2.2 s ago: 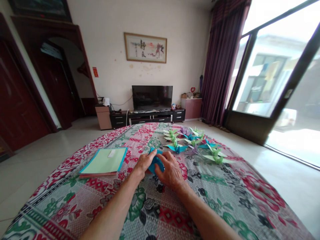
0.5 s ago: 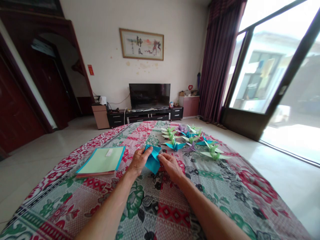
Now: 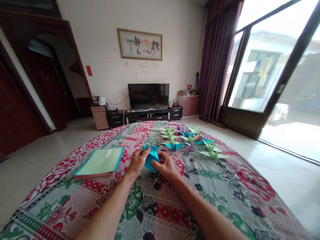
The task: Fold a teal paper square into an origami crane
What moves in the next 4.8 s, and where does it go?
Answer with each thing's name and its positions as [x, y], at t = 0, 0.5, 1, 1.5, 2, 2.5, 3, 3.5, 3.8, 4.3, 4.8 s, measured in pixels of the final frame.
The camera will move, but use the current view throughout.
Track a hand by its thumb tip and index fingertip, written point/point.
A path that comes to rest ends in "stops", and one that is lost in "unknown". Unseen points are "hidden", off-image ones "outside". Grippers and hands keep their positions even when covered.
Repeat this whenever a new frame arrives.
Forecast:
left hand: [150, 149]/[149, 155] [155, 153]/[152, 160] [145, 146]/[147, 149] [149, 147]/[149, 151] [150, 148]/[151, 150] [151, 148]/[151, 152] [153, 150]/[153, 153] stops
right hand: [153, 161]/[154, 157] [161, 157]/[159, 156] [161, 161]/[157, 152] [160, 161]/[154, 155] [159, 160]/[152, 156] [159, 161]/[154, 158] [158, 161]/[153, 157] [158, 159]/[156, 155] [155, 161]/[153, 158] [153, 162]/[151, 158] [155, 159]/[153, 160]

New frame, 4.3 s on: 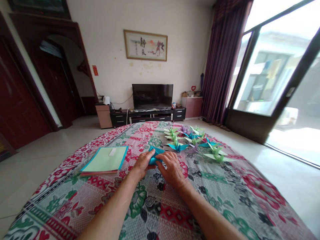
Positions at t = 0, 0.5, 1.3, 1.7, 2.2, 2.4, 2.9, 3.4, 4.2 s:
left hand: [156, 149]/[157, 155] [157, 150]/[159, 153] [159, 152]/[162, 155] [161, 155]/[164, 156] [160, 154]/[163, 156] [153, 149]/[156, 152] [150, 148]/[153, 151] stops
right hand: [158, 162]/[156, 158] [160, 159]/[158, 160] [163, 155]/[161, 155] [163, 155]/[162, 155] [163, 155]/[162, 155] [168, 153]/[165, 153] [164, 158]/[160, 155] [162, 160]/[161, 158] [161, 159]/[161, 158]

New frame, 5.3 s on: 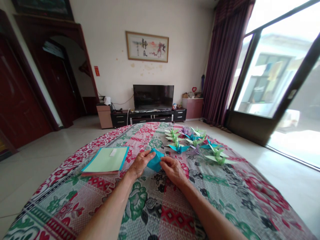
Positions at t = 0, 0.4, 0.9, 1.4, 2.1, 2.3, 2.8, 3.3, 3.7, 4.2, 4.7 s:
teal origami paper: [156, 161] [155, 163] [155, 165] [154, 161] [157, 165] stops
left hand: [156, 154]/[156, 157] [156, 154]/[158, 151] [157, 154]/[159, 152] [153, 150]/[156, 149] [154, 155]/[154, 157] [155, 158]/[153, 161] [154, 158]/[153, 156] [156, 162]/[153, 160] [152, 158]/[152, 159] stops
right hand: [161, 162]/[159, 165] [160, 164]/[158, 166] [160, 161]/[158, 162] [159, 162]/[161, 155] [161, 165]/[161, 157] [161, 167]/[161, 158] [160, 168]/[159, 171] [160, 168]/[158, 169] [160, 168]/[159, 172] [161, 168]/[161, 172] [163, 167]/[163, 166]

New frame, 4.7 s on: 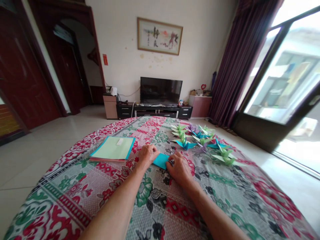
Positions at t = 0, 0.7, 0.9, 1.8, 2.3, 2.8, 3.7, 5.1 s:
teal origami paper: [161, 161] [159, 159] [158, 159] [163, 143] [164, 145] [166, 147] [165, 149] [168, 150]
left hand: [158, 151]/[155, 151] [154, 147]/[155, 148] [155, 145]/[155, 149] [161, 147]/[159, 150] [162, 150]/[161, 151] [162, 151]/[162, 152] [160, 148]/[162, 144] [163, 150]/[164, 144]
right hand: [169, 161]/[168, 160] [161, 159]/[164, 155] [161, 159]/[161, 153] [166, 147]/[168, 143] [171, 145]/[170, 145] [169, 149]/[169, 145] [167, 147]/[167, 145] [164, 148]/[166, 146]

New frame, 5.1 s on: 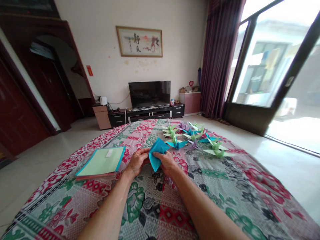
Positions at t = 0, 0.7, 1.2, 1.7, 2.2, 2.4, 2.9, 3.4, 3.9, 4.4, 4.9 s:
teal origami paper: [158, 154] [158, 154] [156, 153] [155, 152] [154, 152] [155, 152] [154, 150] [152, 148] [156, 148] stops
right hand: [153, 153]/[156, 150] [154, 154]/[156, 152] [155, 155]/[156, 152] [159, 146]/[152, 148] [154, 150]/[155, 146] [155, 150]/[156, 147] [155, 151]/[155, 149] [154, 156]/[153, 148] [154, 153]/[155, 149] stops

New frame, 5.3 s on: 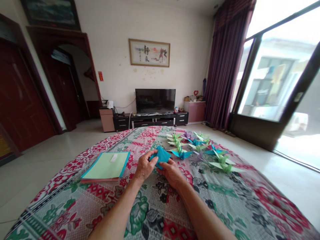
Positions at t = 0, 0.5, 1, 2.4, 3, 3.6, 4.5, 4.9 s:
teal origami paper: [162, 156] [160, 159] [157, 165] [153, 165] [156, 157] [156, 158] [155, 154] [154, 154]
left hand: [157, 158]/[158, 151] [157, 158]/[157, 149] [155, 155]/[153, 160] [154, 156]/[152, 158] [152, 152]/[159, 155] [153, 157]/[155, 156] [158, 158]/[157, 156] [158, 158]/[157, 157]
right hand: [160, 163]/[160, 158] [159, 161]/[158, 159] [156, 165]/[155, 164] [154, 166]/[154, 167] [158, 166]/[156, 158] [160, 160]/[161, 154] [162, 159]/[164, 151] [160, 162]/[160, 150]

